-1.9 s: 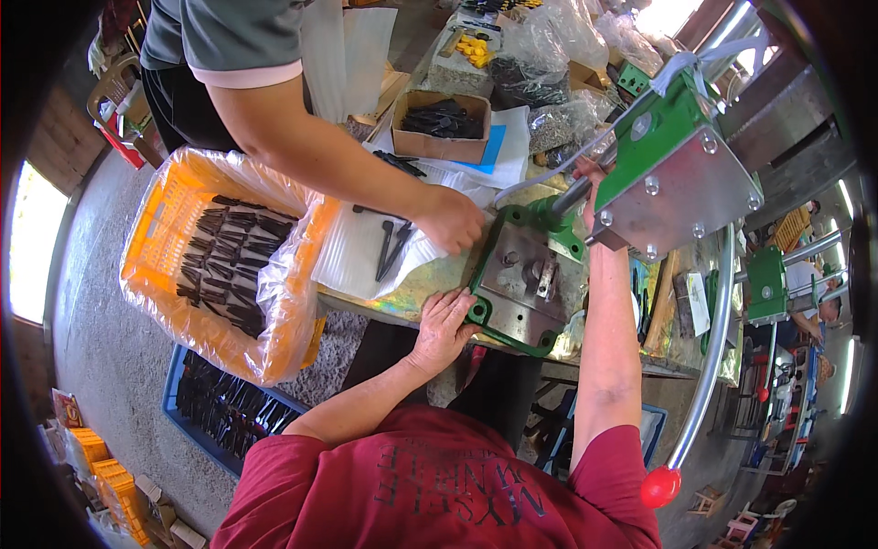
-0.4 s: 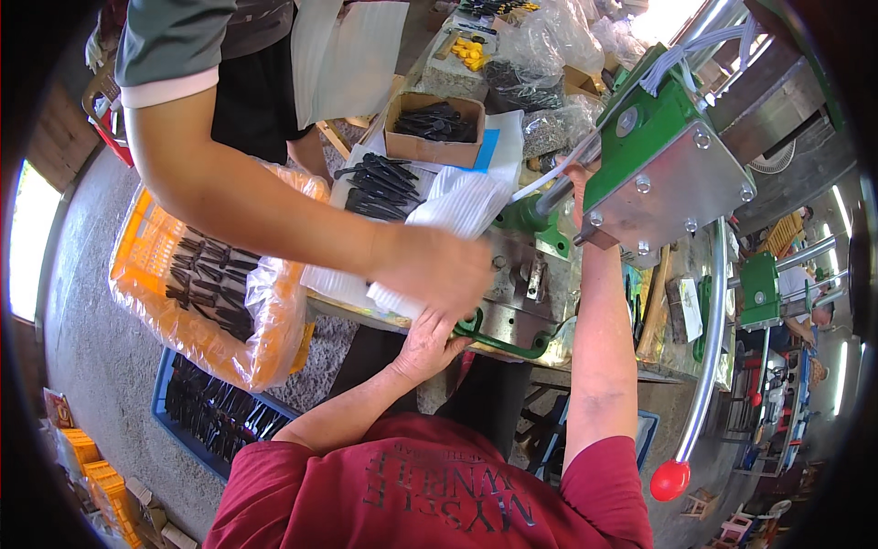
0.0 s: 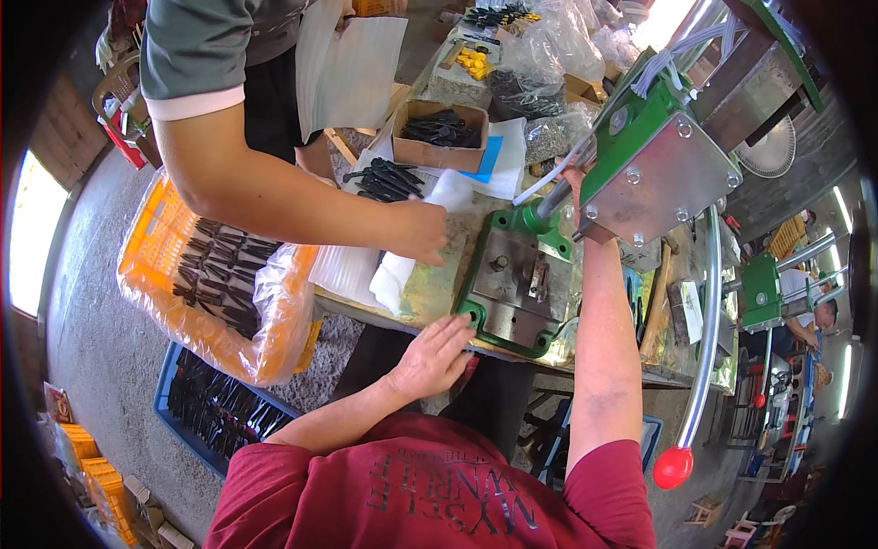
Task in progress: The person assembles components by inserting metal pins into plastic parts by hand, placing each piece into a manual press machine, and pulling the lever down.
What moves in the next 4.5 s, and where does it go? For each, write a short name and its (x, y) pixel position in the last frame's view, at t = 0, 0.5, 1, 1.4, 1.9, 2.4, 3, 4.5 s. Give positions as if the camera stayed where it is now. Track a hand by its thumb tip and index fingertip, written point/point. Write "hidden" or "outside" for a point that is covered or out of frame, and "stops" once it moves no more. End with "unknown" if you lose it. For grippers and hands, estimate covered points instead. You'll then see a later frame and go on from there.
white bowl of metal pins: hidden hidden hidden hidden hidden (616, 334) (616, 334) (609, 316)
left hand: (463, 352)/(467, 325) (393, 333)/(394, 315) (427, 309)/(412, 276) (431, 315)/(436, 301) (437, 321)/(437, 304) (456, 311)/(450, 279) (449, 314)/(448, 282) (430, 313)/(430, 284)
right hand: (571, 169)/(592, 151) (567, 167)/(587, 150) (593, 168)/(594, 147) (583, 163)/(596, 144) (575, 172)/(589, 152) (609, 258)/(614, 246) (588, 356)/(589, 347) (626, 326)/(629, 325)

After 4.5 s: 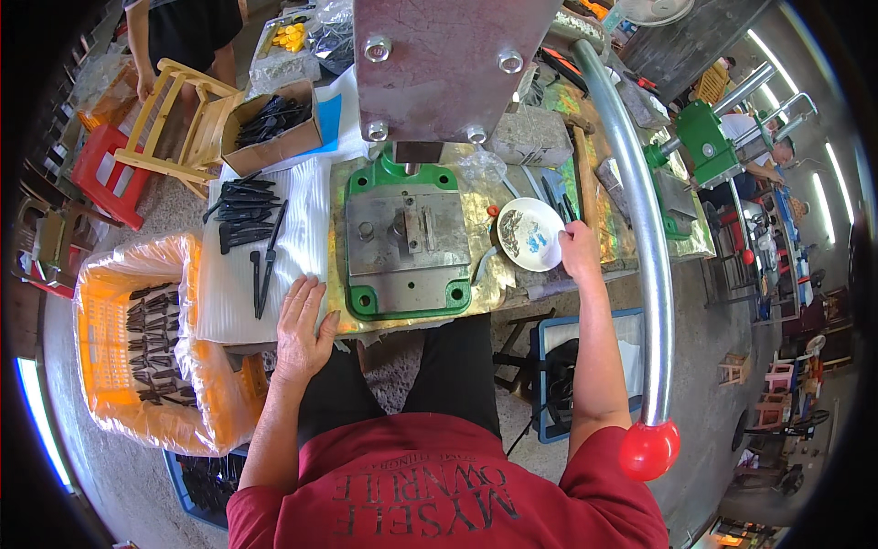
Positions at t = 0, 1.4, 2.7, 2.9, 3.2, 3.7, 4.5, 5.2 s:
right hand: (564, 232)/(568, 229) (562, 238)/(564, 237) (514, 204)/(515, 197) (501, 208)/(502, 200) (503, 201)/(506, 195) (522, 176)/(526, 170) (509, 273)/(506, 270) (494, 285)/(492, 284)

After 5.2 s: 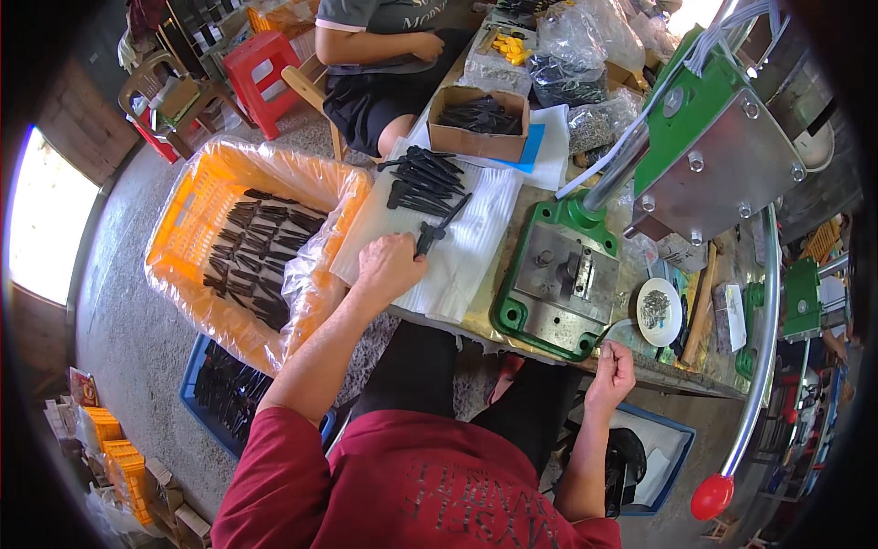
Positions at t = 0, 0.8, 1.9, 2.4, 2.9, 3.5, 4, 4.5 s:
black plastic hinged clip: (438, 232) (439, 231) (530, 353) (544, 338) (522, 317) stops
left hand: (423, 256)/(409, 252) (424, 245)/(409, 239) (496, 358)/(493, 352) (540, 349)/(550, 331) (520, 323)/(522, 318) (510, 325)/(512, 316) stops
right hand: (607, 346)/(606, 344) (606, 345)/(603, 343) (546, 362)/(557, 342) (563, 358)/(554, 350) (628, 288)/(630, 285) (608, 275)/(607, 271) (617, 277)/(617, 272) (625, 276)/(628, 270)

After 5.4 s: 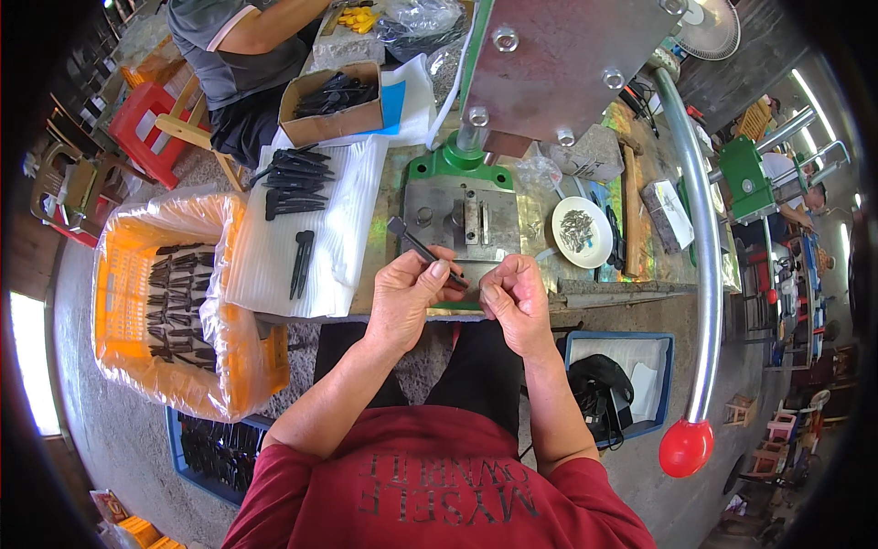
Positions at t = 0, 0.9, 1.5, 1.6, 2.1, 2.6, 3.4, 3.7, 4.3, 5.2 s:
black plastic hinged clip: (427, 253) (432, 257) (419, 212) (431, 189) (453, 199) (469, 200) (476, 189) (477, 184) (477, 183) (479, 192)
steel press lever with red knob: (707, 250) (707, 250) (707, 250) (707, 250) (707, 250) (707, 250) (713, 263) (712, 251) (709, 249) (636, 215)
left hand: (443, 264)/(450, 254) (448, 268)/(455, 262) (440, 221)/(444, 216) (446, 197)/(448, 192) (458, 197)/(460, 191) (465, 201)/(467, 192) stops
right hand: (487, 287)/(499, 272) (477, 283)/(492, 274) (490, 278)/(496, 268) (500, 286)/(502, 276) (517, 300)/(520, 294) (625, 314)/(622, 300) (679, 492)/(682, 421) (682, 482)/(686, 420) (682, 477)/(684, 427) (576, 356)/(592, 367)

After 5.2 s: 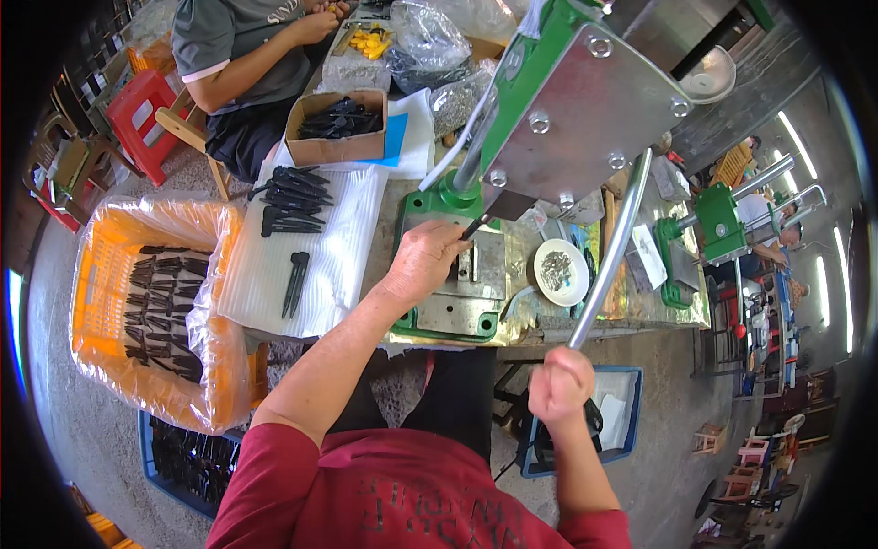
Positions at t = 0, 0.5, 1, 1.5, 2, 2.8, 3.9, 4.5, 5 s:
black plastic hinged clip: (469, 231) (471, 227) (468, 225) (442, 204) (418, 218) (446, 228) (465, 225) stops
steel press lever with red knob: (613, 261) (623, 268) (672, 298) (665, 283) (665, 283) (665, 283) (669, 287) (656, 276) (620, 270)
left hand: (460, 242)/(462, 233) (463, 243)/(462, 232) (460, 238)/(460, 231) (454, 218)/(455, 217) (430, 226)/(439, 224) (451, 228)/(454, 221) (456, 240)/(458, 230) stops
right hand: (554, 384)/(568, 393) (561, 391)/(570, 390) (664, 489)/(658, 407) (641, 406)/(634, 386) (548, 380)/(535, 372) (525, 377)/(511, 372) (669, 501)/(684, 444) (613, 429)/(611, 419) (562, 397)/(572, 399)

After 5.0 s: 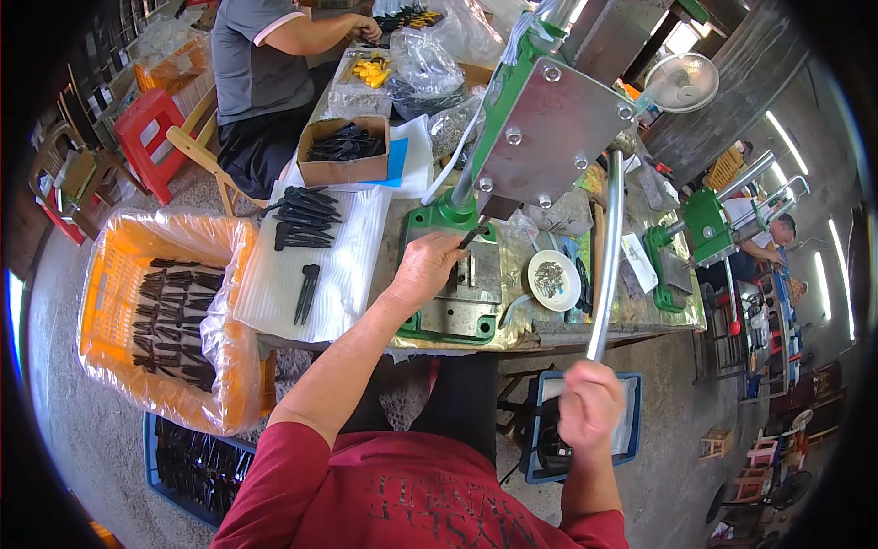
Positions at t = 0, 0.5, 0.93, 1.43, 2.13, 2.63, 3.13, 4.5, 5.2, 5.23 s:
black plastic hinged clip: (469, 239) (469, 227) (434, 222) (422, 231) (422, 232) (448, 239) (450, 241) (467, 239) stops
steel press lever with red knob: (609, 269) (648, 275) (651, 275) (651, 275) (651, 275) (651, 275) (651, 275) (597, 256) (646, 269) (643, 269)
left hand: (464, 252)/(462, 241) (465, 243)/(463, 231) (450, 232)/(453, 230) (434, 238)/(441, 236) (434, 239)/(441, 237) (451, 244)/(453, 236) (451, 244)/(455, 237) (464, 255)/(461, 244) (461, 254)/(460, 243) unknown
right hand: (561, 387)/(570, 387) (644, 455)/(637, 400) (683, 440)/(687, 387) (596, 389)/(582, 372) (584, 377)/(569, 364) (578, 378)/(560, 367) (575, 379)/(559, 370) (533, 356)/(545, 362) (645, 417)/(635, 417) (646, 418)/(634, 422)

